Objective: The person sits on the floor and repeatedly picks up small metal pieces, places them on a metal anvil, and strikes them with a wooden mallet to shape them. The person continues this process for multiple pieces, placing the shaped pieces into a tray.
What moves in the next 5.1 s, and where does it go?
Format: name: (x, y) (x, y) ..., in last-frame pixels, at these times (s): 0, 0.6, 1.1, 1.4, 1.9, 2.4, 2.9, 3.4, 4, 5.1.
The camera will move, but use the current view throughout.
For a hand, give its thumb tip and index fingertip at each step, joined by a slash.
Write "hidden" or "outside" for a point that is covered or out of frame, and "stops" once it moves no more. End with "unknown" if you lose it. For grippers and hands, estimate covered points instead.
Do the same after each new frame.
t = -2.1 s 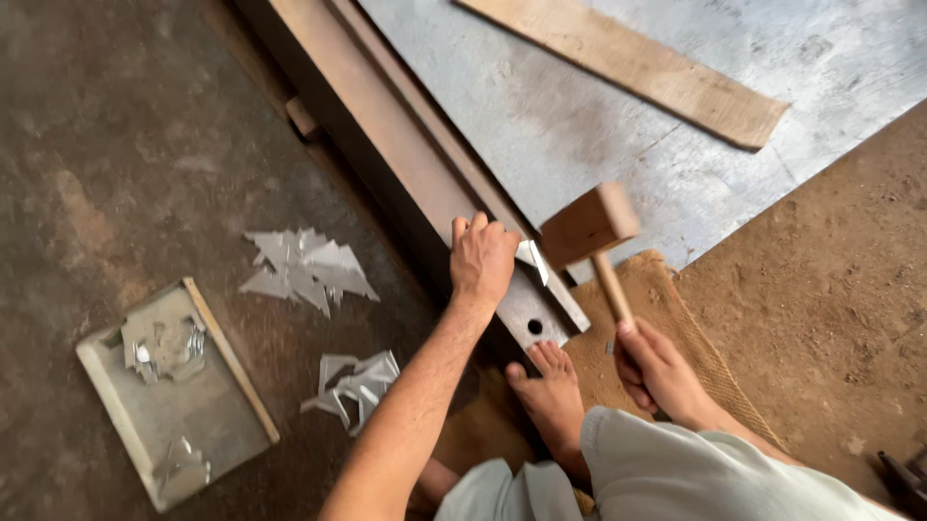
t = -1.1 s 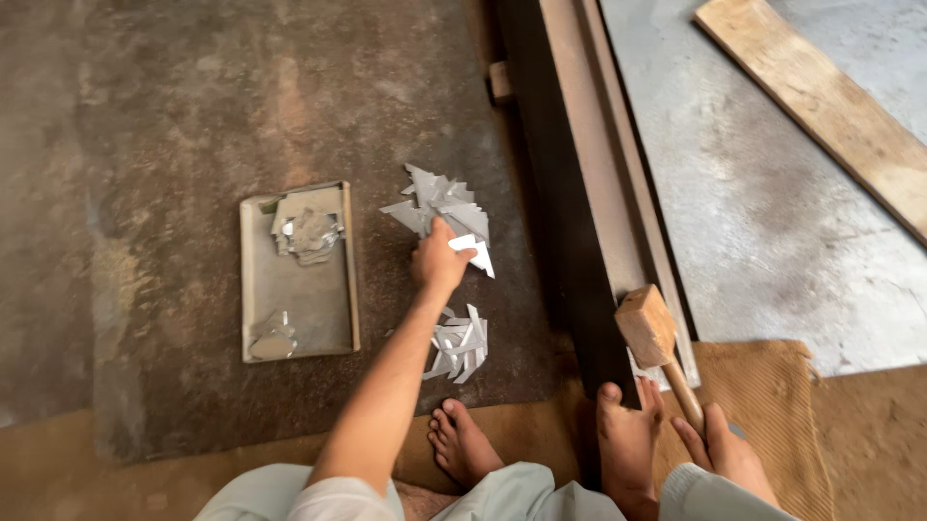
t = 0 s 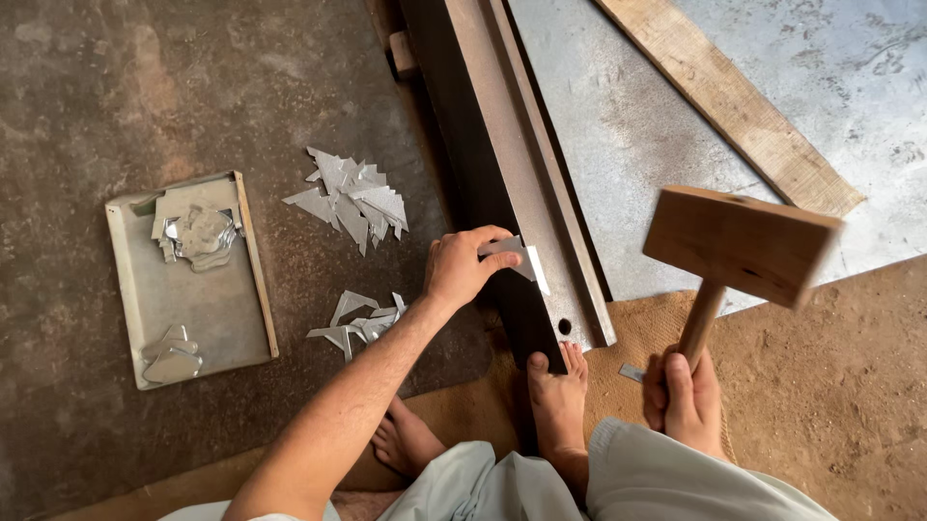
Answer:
wooden mallet: (726, 271) (681, 269) (661, 276) (665, 266) (659, 230) (598, 262) (638, 263) (647, 260) (635, 261) (634, 293)
triangular sheet metal piece: (516, 258) (510, 252) (560, 212) (574, 241) (606, 276) (523, 261) (527, 259) (526, 261) (519, 267) (583, 266)
left hand: (521, 259)/(512, 237) (516, 259)/(493, 242) (535, 218)/(522, 216) (557, 243)/(557, 247) (596, 279)/(589, 268) (519, 269)/(516, 253) (524, 262)/(522, 258) (524, 265)/(519, 261) (522, 265)/(507, 267) (572, 257)/(570, 260)
right hand: (668, 354)/(659, 367) (641, 344)/(633, 362) (648, 357)/(643, 370) (626, 341)/(625, 353) (627, 327)/(639, 317) (587, 351)/(595, 354) (648, 360)/(646, 369) (644, 353)/(638, 363) (636, 342)/(628, 363) (647, 367)/(637, 379)

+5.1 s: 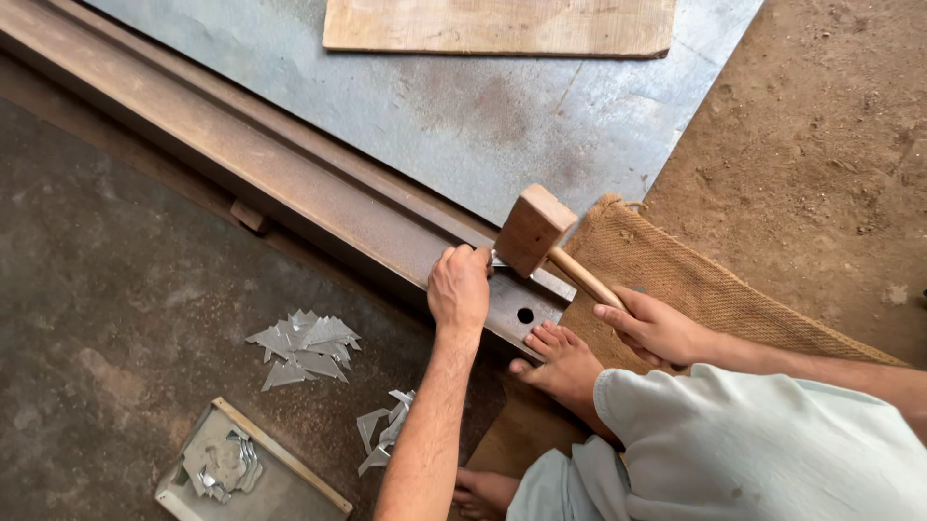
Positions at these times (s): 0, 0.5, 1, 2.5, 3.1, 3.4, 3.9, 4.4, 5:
wooden mallet: (549, 249) (552, 232) (536, 259) (533, 221) (511, 253) (540, 209) (510, 251) (536, 218) (491, 192)
triangular sheet metal piece: (495, 260) (502, 265) (375, 415) hidden hidden hidden hidden hidden hidden
triangular sheet metal piece: hidden hidden hidden (435, 296) (431, 297) (434, 294) (428, 297) (488, 247) (516, 297)
left hand: (481, 261)/(481, 264) (480, 257)/(481, 261) (380, 409)/(366, 401) (436, 301)/(427, 293) (436, 300)/(416, 296) (441, 299)/(411, 296) (423, 293)/(409, 293) (469, 256)/(475, 262) (517, 304)/(516, 296)
right hand: (606, 301)/(611, 314) (608, 298)/(616, 319) (595, 313)/(612, 314) (587, 301)/(591, 312) (580, 308)/(580, 321) (588, 287)/(596, 306) (575, 302)/(578, 318) (579, 285)/(593, 301) (523, 307)/(532, 277)

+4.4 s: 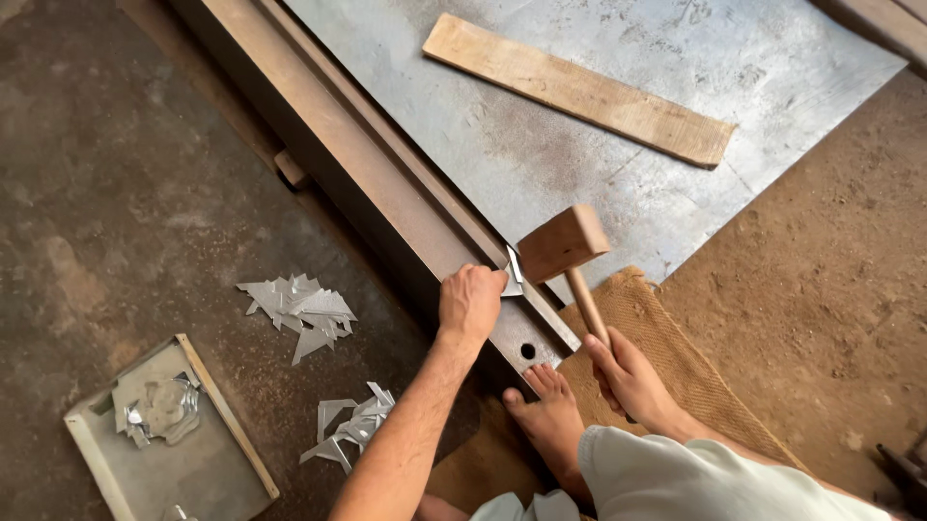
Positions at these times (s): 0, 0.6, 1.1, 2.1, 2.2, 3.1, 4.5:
wooden mallet: (569, 265) (546, 226) (538, 298) (515, 280) (552, 247) (566, 285) (570, 287)
triangular sheet metal piece: (511, 276) (538, 328) (452, 303) (456, 302) (456, 301) (457, 314) (516, 292)
left hand: (491, 279)/(494, 286) (540, 334)/(538, 327) (447, 307)/(446, 300) (453, 308)/(448, 310) (453, 308)/(447, 309) (457, 325)/(445, 322) (494, 273)/(487, 278)
right hand: (590, 339)/(596, 358) (542, 338)/(556, 315) (574, 376)/(588, 373) (574, 346)/(577, 356) (587, 331)/(588, 351) (602, 357)/(606, 374) (509, 394)/(506, 372)

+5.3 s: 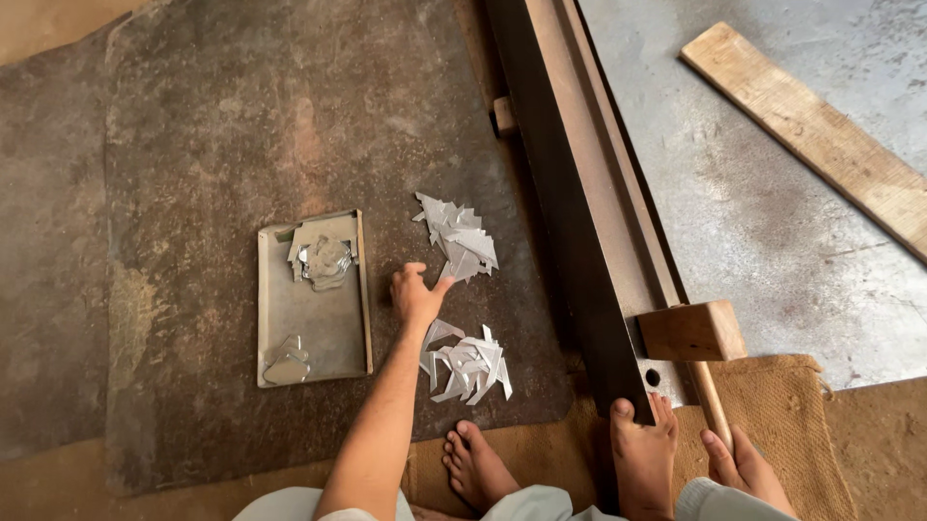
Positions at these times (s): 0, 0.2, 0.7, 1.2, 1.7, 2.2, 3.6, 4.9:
wooden mallet: (695, 353) (697, 353) (704, 358) (801, 337) (840, 341) (743, 325) (779, 287) (734, 336)
triangular sheet metal piece: (459, 268) (459, 271) (572, 295) (619, 305) (623, 303) (613, 300) (714, 324) (628, 310)
left hand: (455, 277)/(427, 265) (462, 282)/(437, 275) (546, 292)/(550, 284) (617, 303)/(610, 284) (622, 302)/(614, 284) (614, 307)/(592, 288) (692, 323)/(691, 313) (621, 314)/(618, 310)
right hand: (614, 397)/(642, 389) (645, 400)/(663, 400) (716, 446)/(721, 461) (619, 399)/(638, 383) (620, 410)/(633, 386) (758, 417)/(742, 437) (741, 379)/(751, 380) (745, 420)/(749, 432)

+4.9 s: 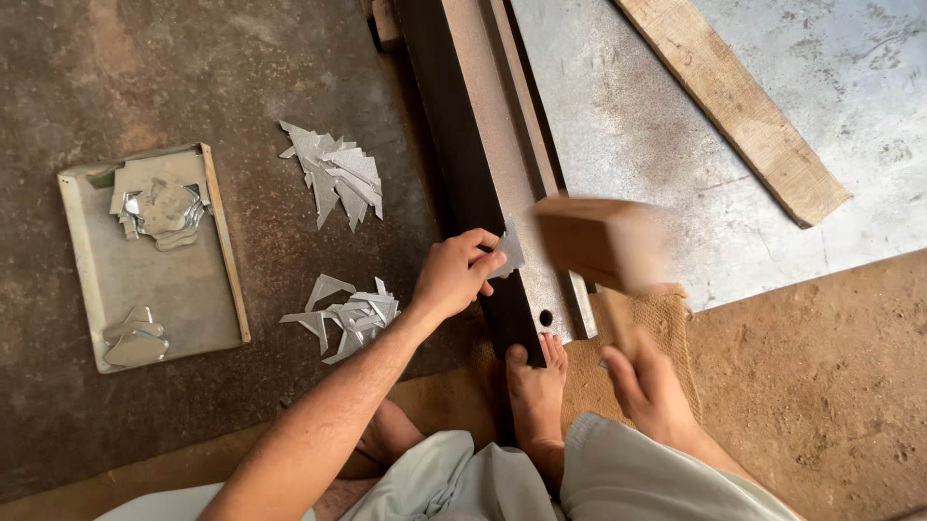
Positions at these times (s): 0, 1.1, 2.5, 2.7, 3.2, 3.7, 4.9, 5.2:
wooden mallet: (605, 272) (680, 240) (628, 286) (607, 293) (575, 292) (577, 293) (689, 272) (667, 260)
triangular sheet metal piece: (507, 255) (503, 254) (573, 267) (477, 260) hidden hidden hidden hidden
triangular sheet metal piece: hidden hidden hidden hidden (334, 194) (447, 220) (494, 240) (497, 241)
left hand: (503, 256)/(501, 251) (498, 256)/(490, 260) (558, 242)/(561, 245) (445, 261)/(440, 254) (333, 185)/(286, 176) (434, 224)/(411, 198) (492, 238)/(483, 225) (491, 239)/(483, 227)
right hand: (611, 351)/(614, 360) (637, 320)/(626, 347) (630, 369)/(616, 384) (608, 375)/(599, 393) (582, 368)/(577, 372) (586, 367)/(591, 376) (632, 352)/(624, 361) (630, 344)/(622, 360)

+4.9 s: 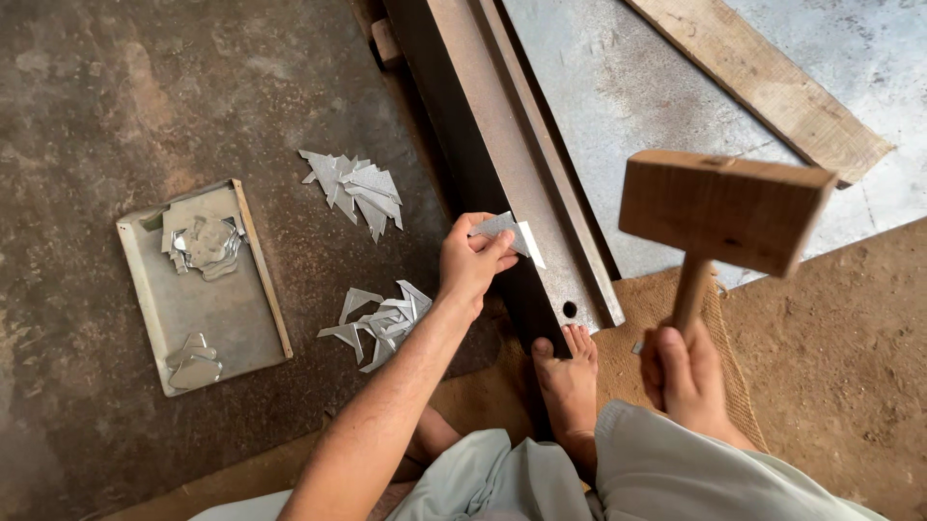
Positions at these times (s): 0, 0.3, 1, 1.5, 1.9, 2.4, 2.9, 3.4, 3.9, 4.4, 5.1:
wooden mallet: (710, 243) (686, 234) (595, 243) (589, 247) (729, 219) (636, 226) (646, 203) (616, 258) (659, 237) (595, 259) (634, 245)
triangular sheet metal piece: (511, 234) (515, 235) (509, 231) (508, 230) (577, 226) (584, 227) (564, 278) (522, 253) stops
left hand: (509, 233)/(499, 222) (508, 234)/(499, 223) (510, 236)/(486, 221) (509, 234)/(487, 219) (569, 227)/(569, 225) (569, 231)/(568, 231) (562, 278)/(560, 283) (525, 250)/(522, 253) (525, 252)/(519, 258) (524, 250)/(507, 251) (516, 270)/(503, 259)
right hand: (659, 330)/(653, 340) (657, 323)/(651, 339) (628, 325)/(622, 349) (629, 317)/(626, 342) (675, 313)/(675, 325) (629, 309)/(636, 317) (599, 313)/(616, 304) (642, 352)/(633, 353) (662, 334)/(655, 347) (639, 334)/(635, 354) (643, 329)/(647, 347)

